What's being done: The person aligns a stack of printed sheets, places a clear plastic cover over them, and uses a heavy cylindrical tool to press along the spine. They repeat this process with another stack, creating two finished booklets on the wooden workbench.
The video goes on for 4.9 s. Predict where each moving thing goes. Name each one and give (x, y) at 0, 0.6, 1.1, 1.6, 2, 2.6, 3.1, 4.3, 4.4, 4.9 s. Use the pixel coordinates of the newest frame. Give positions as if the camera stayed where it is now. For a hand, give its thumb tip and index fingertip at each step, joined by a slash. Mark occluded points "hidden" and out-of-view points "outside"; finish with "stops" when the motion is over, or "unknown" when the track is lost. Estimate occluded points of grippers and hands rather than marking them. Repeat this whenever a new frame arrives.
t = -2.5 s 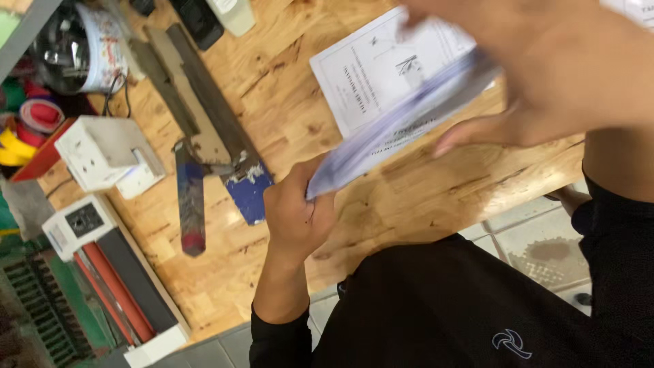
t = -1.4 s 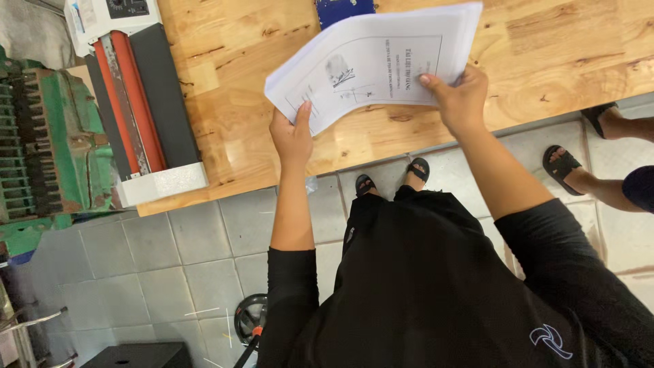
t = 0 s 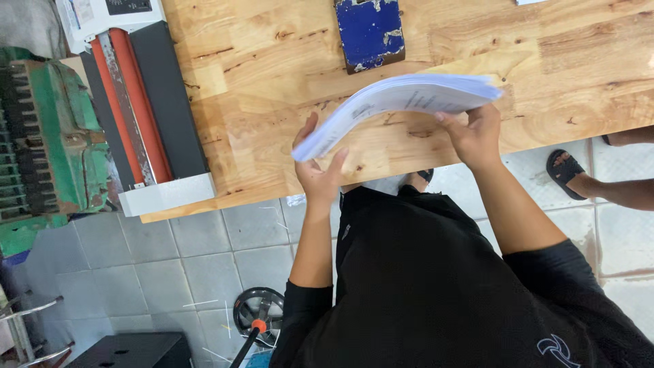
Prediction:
stack of printed sheets: (388, 97) (366, 102) (357, 102) (358, 116) (357, 101) (388, 88) (387, 99) (359, 69) (351, 74) (321, 109)
left hand: (343, 148)/(317, 133) (316, 138)/(304, 130) (308, 132)/(294, 121) (325, 141)/(298, 117) (312, 132)/(298, 121) (322, 122)/(303, 111) (323, 131)/(309, 117) (379, 139)/(310, 116) (379, 142)/(304, 119) (384, 141)/(297, 118)
right hand: (435, 111)/(444, 94) (421, 121)/(426, 103) (419, 112)/(425, 96) (424, 109)/(432, 92) (418, 107)/(421, 92) (436, 97)/(441, 82) (440, 107)/(443, 85) (391, 123)/(402, 66) (361, 122)/(358, 36) (317, 148)/(280, 71)

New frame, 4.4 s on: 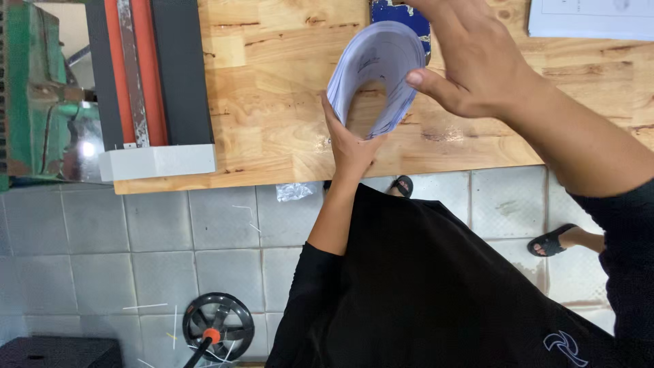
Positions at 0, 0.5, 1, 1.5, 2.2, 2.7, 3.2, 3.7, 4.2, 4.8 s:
stack of printed sheets: (378, 59) (353, 80) (355, 68) (364, 66) (348, 70) (355, 83) (391, 19) (374, 42) (399, 59) (411, 36)
left hand: (391, 129)/(324, 95) (397, 128)/(318, 93) (397, 129)/(319, 93) (396, 131)/(320, 93) (391, 126)/(318, 95) (393, 138)/(314, 103) (346, 65)/(334, 33) (348, 88)/(320, 71) (359, 89)/(340, 71) (396, 120)/(348, 76)
right hand: (411, 78)/(420, 2) (354, 106)/(334, 25) (352, 85)/outside (363, 71)/outside (350, 88)/(355, 4) (365, 36)/(366, 25) (442, 65)/(445, 46) (427, 81)/(440, 61) (424, 80)/(431, 62) (394, 114)/(418, 68)

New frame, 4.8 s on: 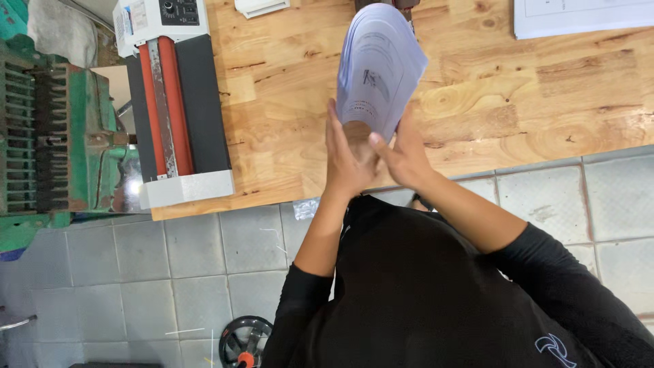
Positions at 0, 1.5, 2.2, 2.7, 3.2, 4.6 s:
stack of printed sheets: (378, 72) (334, 109) (327, 114) (348, 92) (376, 87) (398, 110)
left hand: (377, 142)/(330, 109) (375, 141)/(294, 120) (374, 139)/(292, 121) (374, 141)/(294, 121) (296, 141)/(248, 116) (338, 134)/(323, 122)

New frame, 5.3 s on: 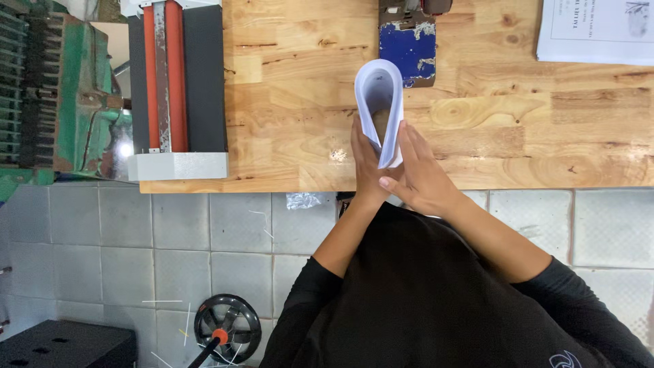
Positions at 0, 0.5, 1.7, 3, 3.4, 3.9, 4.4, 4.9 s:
stack of printed sheets: (379, 87) (364, 105) (370, 87) (388, 79) (354, 99) (358, 102) (377, 94) (381, 93)
left hand: (410, 154)/(359, 116) (400, 149)/(347, 114) (326, 135)/(284, 96) (405, 138)/(365, 99) (405, 139)/(361, 105) (406, 144)/(373, 101) (399, 141)/(345, 99) (405, 141)/(340, 97)
right hand: (382, 179)/(405, 123) (369, 137)/(352, 41) (440, 101)/(439, 86) (388, 170)/(415, 111) (378, 127)/outside (350, 122)/(352, 10) (408, 53)/(407, 38) (410, 72)/(412, 54)

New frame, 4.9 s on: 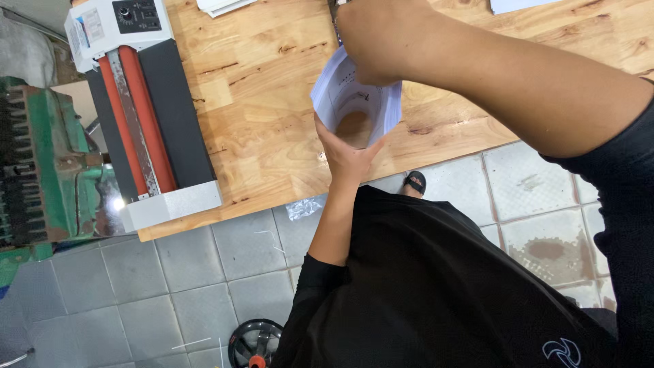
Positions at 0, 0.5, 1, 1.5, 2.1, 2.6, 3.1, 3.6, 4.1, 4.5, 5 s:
stack of printed sheets: (355, 94) (372, 100) (380, 91) (378, 103) (389, 111) (356, 86) (343, 95) (312, 133) (327, 106) (338, 105) (384, 81)
left hand: (390, 135)/(315, 106) (288, 124)/(298, 107) (328, 124)/(319, 114) (329, 132)/(312, 119) (332, 141)/(322, 133) (353, 143)/(303, 121) (367, 148)/(312, 128) (361, 149)/(301, 133) (359, 146)/(296, 133) (316, 159)/(266, 122) (340, 110)/(328, 100)
right hand: (378, 69)/(376, 51) (442, 74)/(439, 66) (437, 90)/(434, 77) (428, 101)/(434, 79) (425, 111)/(427, 96) (392, 135)/(396, 119) (377, 168)/(370, 124) (318, 183)/(269, 105) (329, 108)/(311, 68) (396, 77)/(398, 66) (411, 92)/(415, 81)

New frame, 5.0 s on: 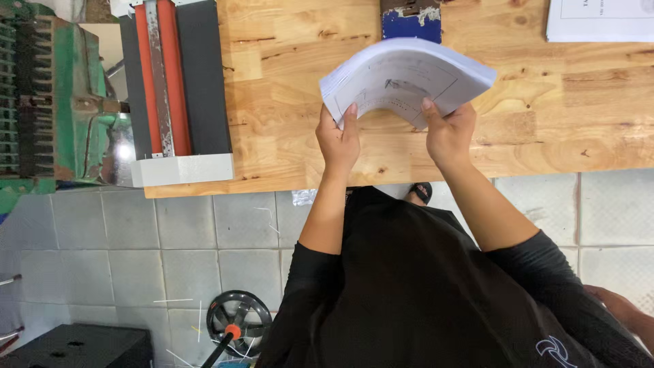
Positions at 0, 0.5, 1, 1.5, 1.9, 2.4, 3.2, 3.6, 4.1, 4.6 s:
stack of printed sheets: (404, 82) (403, 99) (408, 84) (405, 90) (417, 77) (362, 79) (362, 90) (393, 91) (404, 104) (415, 109)
left hand: (354, 104)/(344, 92) (352, 127)/(342, 107) (367, 108)/(351, 92) (365, 101)/(346, 86) (410, 143)/(354, 94) (392, 132)/(321, 101) (403, 136)/(313, 100) (313, 121)/(311, 103) (337, 120)/(330, 110) (345, 125)/(333, 108)
right hand: (429, 98)/(435, 88) (429, 106)/(428, 91) (441, 92)/(446, 80) (432, 99)/(439, 73) (402, 132)/(427, 89) (402, 126)/(413, 22) (382, 64)/(389, 52) (461, 77)/(461, 70) (438, 118)/(444, 107) (442, 124)/(448, 103)

